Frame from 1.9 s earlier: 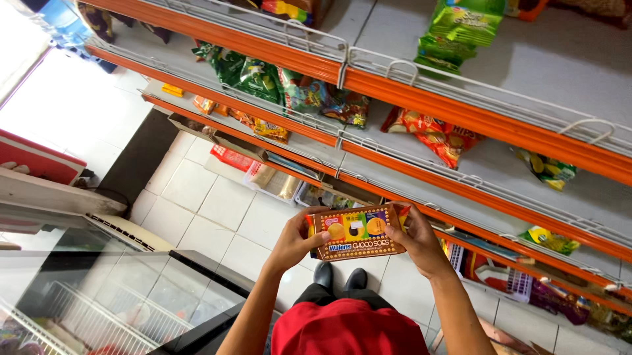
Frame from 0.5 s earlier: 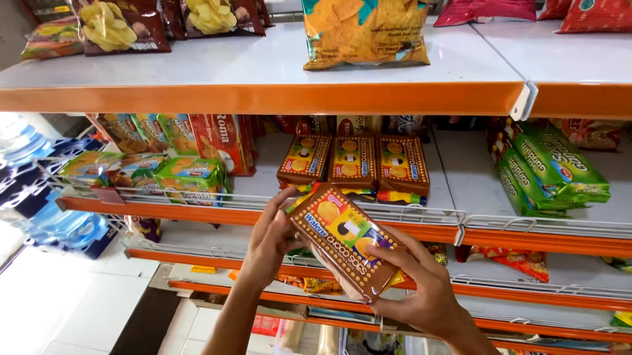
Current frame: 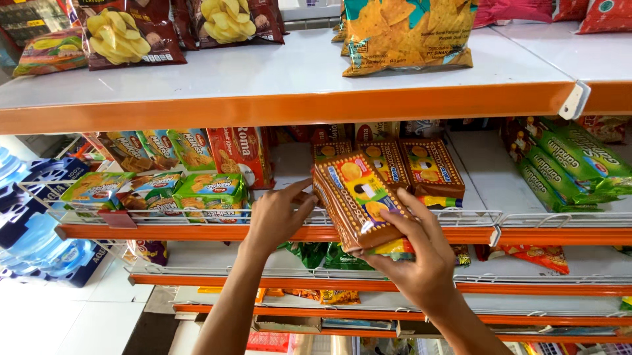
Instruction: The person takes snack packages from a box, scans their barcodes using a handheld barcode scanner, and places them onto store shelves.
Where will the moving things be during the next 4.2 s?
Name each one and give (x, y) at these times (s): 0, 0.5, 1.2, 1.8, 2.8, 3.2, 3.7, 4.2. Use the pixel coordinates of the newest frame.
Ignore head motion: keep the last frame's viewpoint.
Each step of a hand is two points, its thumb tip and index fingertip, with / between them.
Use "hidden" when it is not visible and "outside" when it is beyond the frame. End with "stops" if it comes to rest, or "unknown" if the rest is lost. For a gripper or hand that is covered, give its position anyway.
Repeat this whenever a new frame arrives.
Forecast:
brown Walens Choco Soes pack: (361, 200) (342, 166) (335, 164) (302, 172) hidden hidden hidden hidden
left hand: (314, 199)/(312, 175) (315, 204)/(315, 196) (317, 209)/(303, 208) (439, 316)/(438, 312) outside outside outside outside
right hand: (359, 254)/(387, 212) (357, 214)/(358, 181) (345, 205)/(347, 173) (491, 313)/(500, 305) outside outside outside outside

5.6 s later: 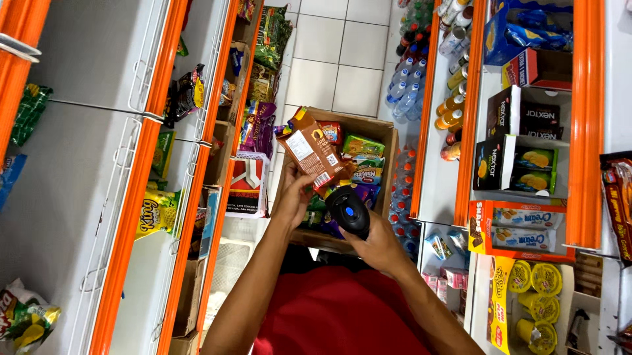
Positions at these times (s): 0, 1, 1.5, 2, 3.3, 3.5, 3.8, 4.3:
brown Walens Choco Soes pack: (313, 151) (329, 191) (287, 233) (282, 311) outside outside outside outside
black handheld barcode scanner: (349, 211) (361, 177) (321, 223) (296, 265) outside outside outside outside
left hand: (313, 176)/(303, 159) (307, 197)/(322, 190) (263, 245)/(285, 231) (238, 324)/(271, 292) outside outside outside unknown
right hand: (340, 230)/(343, 217) (336, 198)/(345, 179) (308, 239)/(307, 223) (287, 293)/(288, 266) outside outside outside outside

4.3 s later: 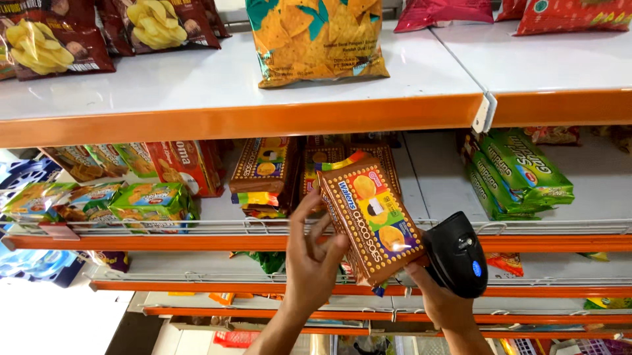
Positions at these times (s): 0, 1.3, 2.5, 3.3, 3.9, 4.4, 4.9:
brown Walens Choco Soes pack: (371, 217) (329, 164) (323, 167) (275, 166) hidden hidden hidden
black handheld barcode scanner: (455, 254) (346, 193) (326, 210) (453, 310) outside outside outside
left hand: (338, 235)/(309, 196) (306, 210)/(305, 200) (300, 215)/(291, 210) (384, 293)/(382, 290) outside outside outside
right hand: (409, 266)/(418, 241) (341, 210)/(350, 185) (331, 223)/(332, 183) (451, 316)/(470, 304) outside outside outside

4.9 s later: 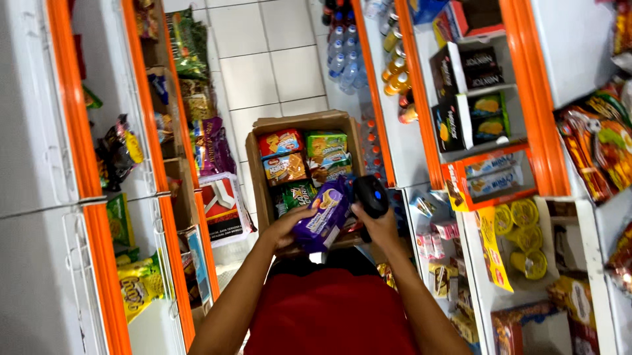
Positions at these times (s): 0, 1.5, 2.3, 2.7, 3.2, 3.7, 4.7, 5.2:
black handheld barcode scanner: (370, 197) (358, 185) (359, 203) (359, 227) (361, 226) (342, 213) outside outside
purple Walens snack pack: (324, 217) (311, 196) (314, 190) (304, 180) (303, 187) (292, 251) outside outside
left hand: (315, 210)/(323, 208) (292, 192)/(293, 179) (328, 226)/(302, 184) (326, 215)/(301, 182) (325, 223)/(297, 189) (305, 268)/(282, 252) outside outside
right hand: (356, 208)/(360, 198) (345, 208)/(344, 187) (340, 226)/(344, 207) (346, 247)/(347, 235) (345, 251)/(346, 239) (328, 238)/(321, 213) outside outside

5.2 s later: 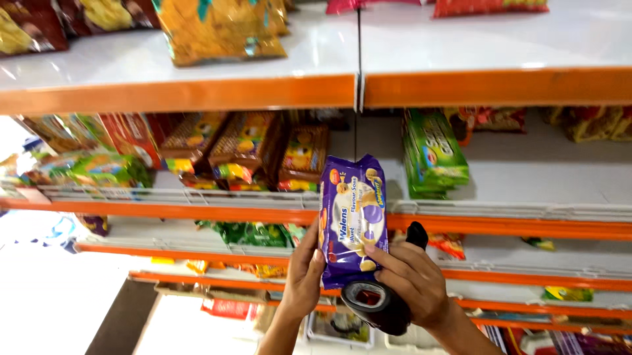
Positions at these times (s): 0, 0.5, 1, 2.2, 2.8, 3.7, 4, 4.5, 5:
black handheld barcode scanner: (377, 305) (319, 196) (317, 189) (323, 174) (334, 219) outside outside outside outside
purple Walens snack pack: (354, 221) (312, 146) (307, 145) (304, 142) (306, 158) hidden hidden hidden hidden
left hand: (321, 249)/(325, 216) (302, 204)/(294, 187) (311, 208)/(305, 201) (302, 203)/(301, 198) (308, 226)/(306, 217) outside outside outside outside
right hand: (370, 284)/(383, 270) (336, 188)/(329, 172) (333, 186)/(324, 164) (325, 190)/(325, 160) (336, 223)/(342, 191) outside outside outside outside

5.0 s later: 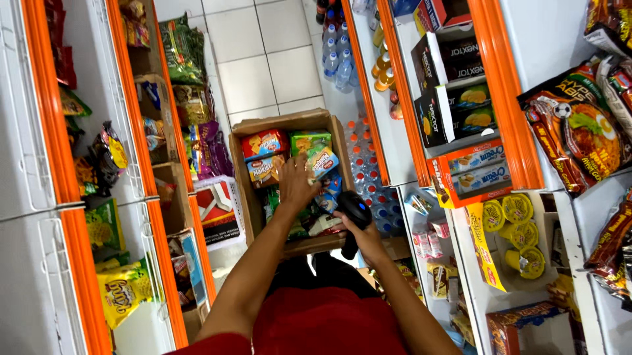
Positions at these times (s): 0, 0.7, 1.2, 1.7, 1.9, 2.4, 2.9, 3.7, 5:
black handheld barcode scanner: (354, 210) (353, 190) (349, 187) (346, 161) (346, 176) (330, 181) (331, 206) (367, 224) (333, 278)
white and teal Malkist cracker pack: (318, 164) (304, 212) (304, 219) (301, 212) (283, 191) (277, 194) (281, 234) (303, 254) (286, 336)
left hand: (318, 183)/(314, 169) (265, 200)/(290, 192) (287, 211)/(287, 217) (289, 207)/(264, 173) (269, 189)/(257, 165) (268, 200)/(245, 177) (282, 240)/(252, 209) (303, 258)/(270, 233) (295, 323)/(243, 309)
right hand: (344, 217)/(341, 205) (332, 211)/(337, 192) (333, 205)/(337, 185) (328, 175)/(335, 169) (327, 191)/(333, 177) (308, 198)/(316, 182) (313, 230)/(322, 209) (350, 250)/(356, 237) (315, 317)/(314, 285)

